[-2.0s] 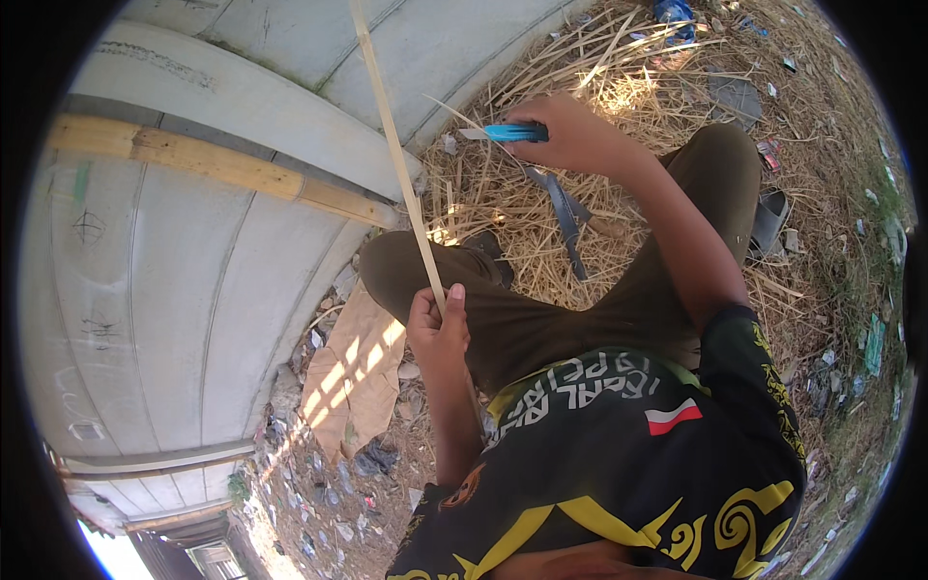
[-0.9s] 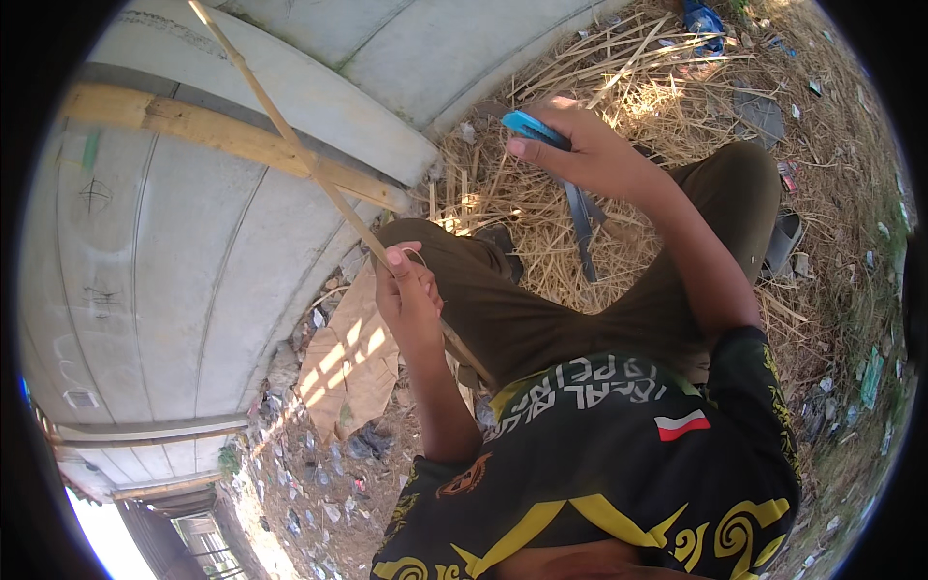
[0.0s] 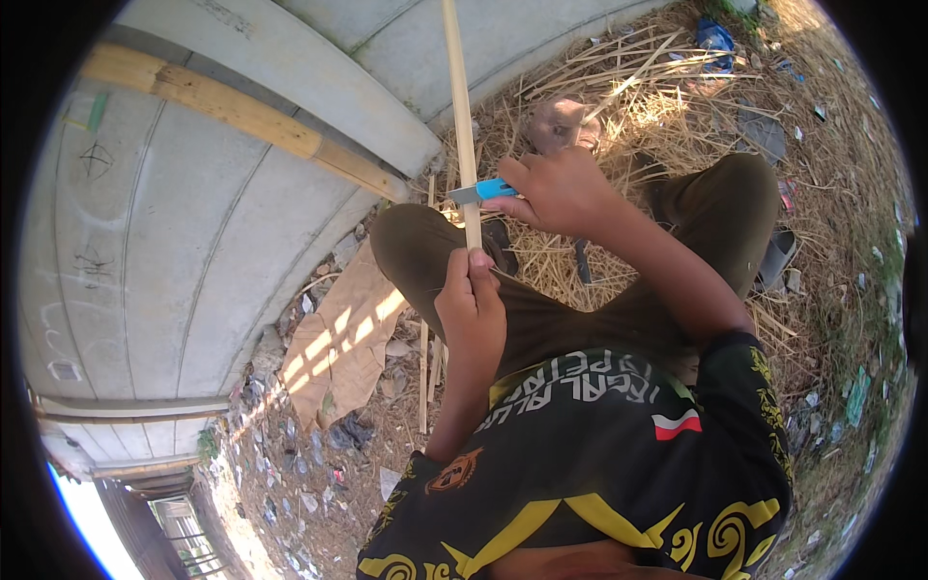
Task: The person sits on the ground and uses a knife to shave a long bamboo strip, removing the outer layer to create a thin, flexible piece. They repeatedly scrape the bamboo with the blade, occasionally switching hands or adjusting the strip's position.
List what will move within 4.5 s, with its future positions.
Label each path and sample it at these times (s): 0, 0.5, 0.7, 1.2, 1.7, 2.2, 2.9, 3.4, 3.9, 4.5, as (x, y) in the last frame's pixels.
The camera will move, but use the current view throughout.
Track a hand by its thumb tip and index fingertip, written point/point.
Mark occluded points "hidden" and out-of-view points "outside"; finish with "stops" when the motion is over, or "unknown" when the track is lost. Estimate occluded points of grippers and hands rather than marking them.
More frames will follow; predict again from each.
long bamboo strip: (470, 203) (472, 192) (511, 205) (534, 200) (442, 171) (478, 165) (499, 172) (412, 142) (407, 95) (551, 106)
blue utility knife: (493, 190) (495, 183) (606, 47) (610, 83) (712, 81) (683, 97) (679, 101) (545, 135) (570, 104) (722, 76)
left hand: (477, 252)/(488, 267) (479, 254)/(488, 266) (502, 295)/(508, 311) (495, 312)/(504, 332) (408, 192)/(392, 215) (410, 199)/(388, 225) (439, 213)/(419, 223) (434, 159)/(389, 144) (451, 95)/(431, 84) (528, 121)/(534, 130)
right hand: (493, 209)/(524, 180) (493, 201)/(521, 170) (591, 65)/(619, 78) (579, 76)/(590, 107) (689, 60)/(681, 64) (677, 56)/(673, 70) (669, 57)/(663, 71) (527, 160)/(536, 154) (552, 110)/(549, 108) (691, 56)/(689, 59)

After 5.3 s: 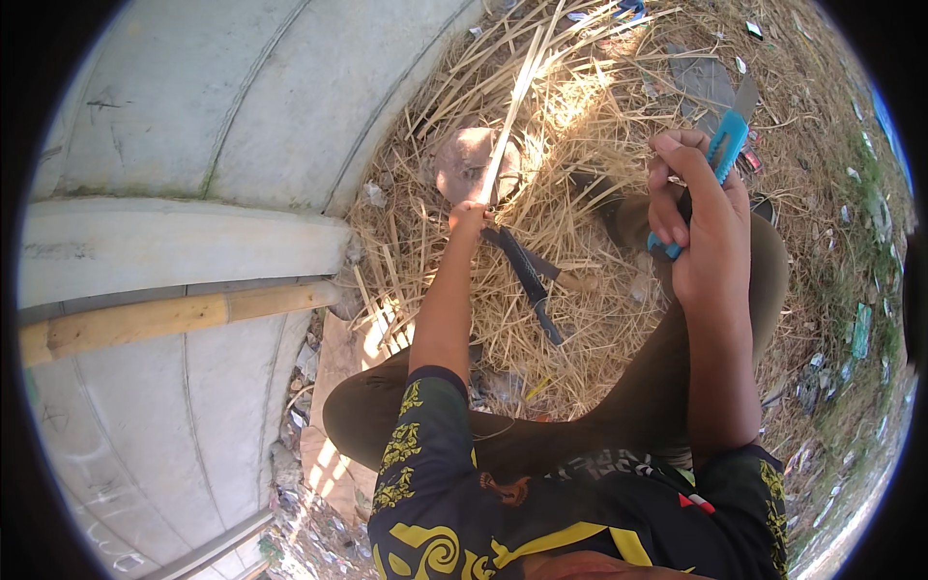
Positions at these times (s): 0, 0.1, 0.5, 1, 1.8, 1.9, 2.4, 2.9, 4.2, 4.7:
long bamboo strip: (500, 148) (499, 149) (492, 150) (492, 151) (327, 299) (287, 372) (504, 330) (472, 379) (501, 378) (512, 375)
blue utility knife: (716, 164) (709, 161) (697, 165) (694, 166) (718, 130) (738, 126) (698, 145) (540, 169) (512, 278) (536, 214)
left hand: (485, 203)/(485, 208) (484, 202)/(485, 208) (468, 201)/(471, 207) (473, 202)/(475, 207) (279, 271)/(312, 261) (235, 361)/(275, 331) (482, 511)/(488, 502) (492, 417)/(486, 385) (513, 384)/(527, 395) (526, 389)/(534, 400)
right hand: (671, 144)/(665, 148) (668, 145)/(660, 148) (658, 150)/(648, 151) (651, 151)/(648, 156) (666, 116)/(653, 125) (682, 109)/(664, 117) (695, 101)/(608, 88) (471, 192)/(475, 179) (543, 264)/(545, 260) (562, 237)/(562, 235)

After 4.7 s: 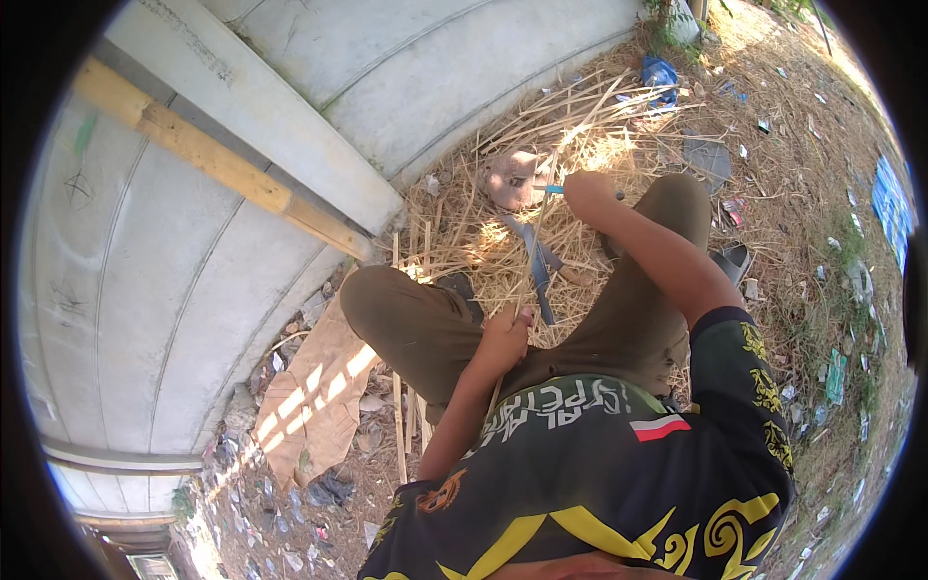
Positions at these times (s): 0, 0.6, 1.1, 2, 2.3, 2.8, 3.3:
long bamboo strip: (516, 290) (502, 279) (520, 283) (486, 284) (491, 275) (493, 285) (514, 297)
blue utility knife: (558, 190) (516, 251) (543, 217) (522, 196) (511, 233) (514, 225) (553, 191)
left hand: (524, 304)/(528, 321) (513, 302)/(516, 321) (521, 315)/(521, 334) (487, 318)/(498, 332) (495, 274)/(501, 288) (497, 279)/(503, 296) (512, 303)/(509, 319)
right hand: (573, 210)/(573, 211) (551, 241)/(551, 242) (564, 222)/(566, 222) (529, 207)/(530, 204) (526, 235)/(529, 233) (532, 224)/(535, 224) (565, 200)/(566, 201)

